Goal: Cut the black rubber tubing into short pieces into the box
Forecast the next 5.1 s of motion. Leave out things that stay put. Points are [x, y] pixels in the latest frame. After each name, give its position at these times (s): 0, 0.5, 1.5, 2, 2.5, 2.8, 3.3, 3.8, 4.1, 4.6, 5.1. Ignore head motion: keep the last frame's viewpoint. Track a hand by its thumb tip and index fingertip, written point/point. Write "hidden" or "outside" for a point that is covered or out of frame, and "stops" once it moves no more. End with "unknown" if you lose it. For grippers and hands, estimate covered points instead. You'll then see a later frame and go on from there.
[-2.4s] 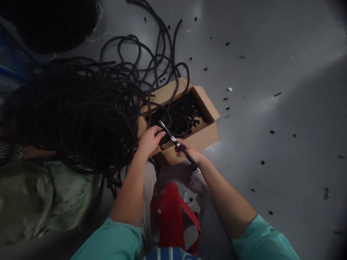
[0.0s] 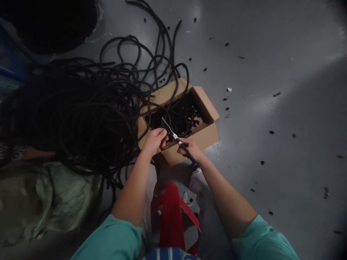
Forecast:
left hand: [168, 130]/[167, 135] [166, 131]/[164, 129] [171, 133]/[168, 134] [168, 133]/[168, 130] [168, 136]/[170, 135] [165, 134]/[166, 137] [169, 133]/[170, 134] [167, 131]/[166, 138] [168, 131]/[167, 137] [170, 131]/[170, 135] [164, 131]/[165, 129]

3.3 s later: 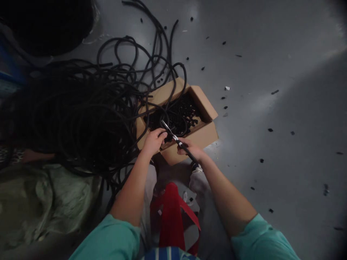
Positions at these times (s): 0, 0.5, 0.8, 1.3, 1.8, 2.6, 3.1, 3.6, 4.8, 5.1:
left hand: [166, 133]/[167, 134] [164, 131]/[163, 138] [165, 131]/[164, 137] [167, 131]/[167, 135] [161, 131]/[161, 129] [168, 136]/[166, 135] [166, 136]/[163, 132] [167, 136]/[167, 138] [167, 130]/[167, 132] [164, 131]/[163, 128]

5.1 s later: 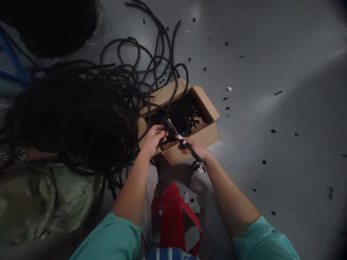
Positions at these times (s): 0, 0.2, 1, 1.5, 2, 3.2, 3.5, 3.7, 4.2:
left hand: [167, 131]/[165, 128] [168, 132]/[166, 130] [169, 136]/[168, 132] [169, 137]/[171, 137] [169, 135]/[169, 133] stops

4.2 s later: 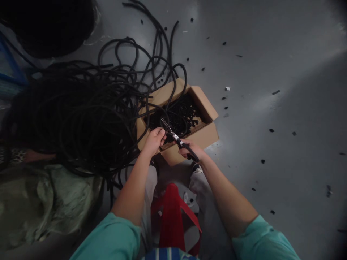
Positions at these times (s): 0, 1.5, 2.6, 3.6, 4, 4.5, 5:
black rubber tubing: [164, 131] [163, 133] [164, 135] [164, 139] [163, 138] [162, 135] [162, 135]
left hand: [167, 129]/[166, 134] [170, 136]/[166, 134] [168, 137]/[170, 135] [168, 130]/[167, 136] stops

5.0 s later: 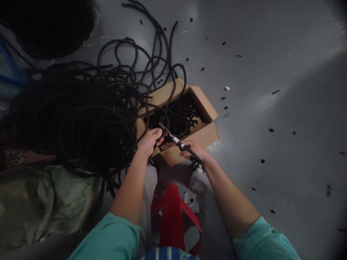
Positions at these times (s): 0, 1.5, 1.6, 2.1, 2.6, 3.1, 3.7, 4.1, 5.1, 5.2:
black-handled scissors: [178, 142] [178, 143] [178, 143] [178, 142] [177, 141] [185, 135] [178, 142] stops
left hand: [165, 129]/[165, 134] [167, 137]/[168, 133] [167, 137]/[168, 134] [166, 136]/[165, 134] [166, 135]/[165, 132] [169, 136]/[168, 133] [166, 132]/[162, 130] [169, 136]/[165, 133] [168, 132]/[168, 135] [169, 131]/[169, 136]
right hand: [181, 154]/[173, 147] [182, 156]/[173, 142] [183, 155]/[174, 141] [181, 152]/[174, 143] [177, 153]/[172, 146] [184, 143]/[181, 136] [181, 155]/[172, 141] [180, 154]/[173, 140] stops

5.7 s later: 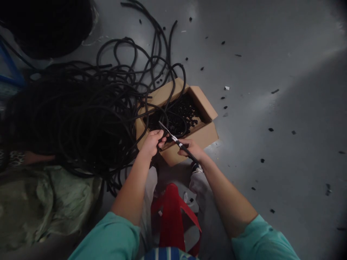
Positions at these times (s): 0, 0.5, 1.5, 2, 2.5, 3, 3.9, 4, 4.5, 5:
left hand: [167, 129]/[167, 136] [169, 132]/[169, 139] [171, 137]/[167, 135] [170, 136]/[166, 134] [171, 135]/[168, 134] [170, 134]/[168, 135] [166, 130]/[168, 137] [166, 130]/[168, 137] [167, 133]/[167, 129] [171, 136]/[166, 134]
right hand: [179, 153]/[171, 144] [178, 153]/[171, 144] [183, 156]/[173, 142] [182, 154]/[173, 145] [181, 154]/[172, 142] [181, 153]/[173, 144] [178, 154]/[171, 143] [178, 153]/[171, 143] [184, 152]/[176, 138] [184, 155]/[173, 142]

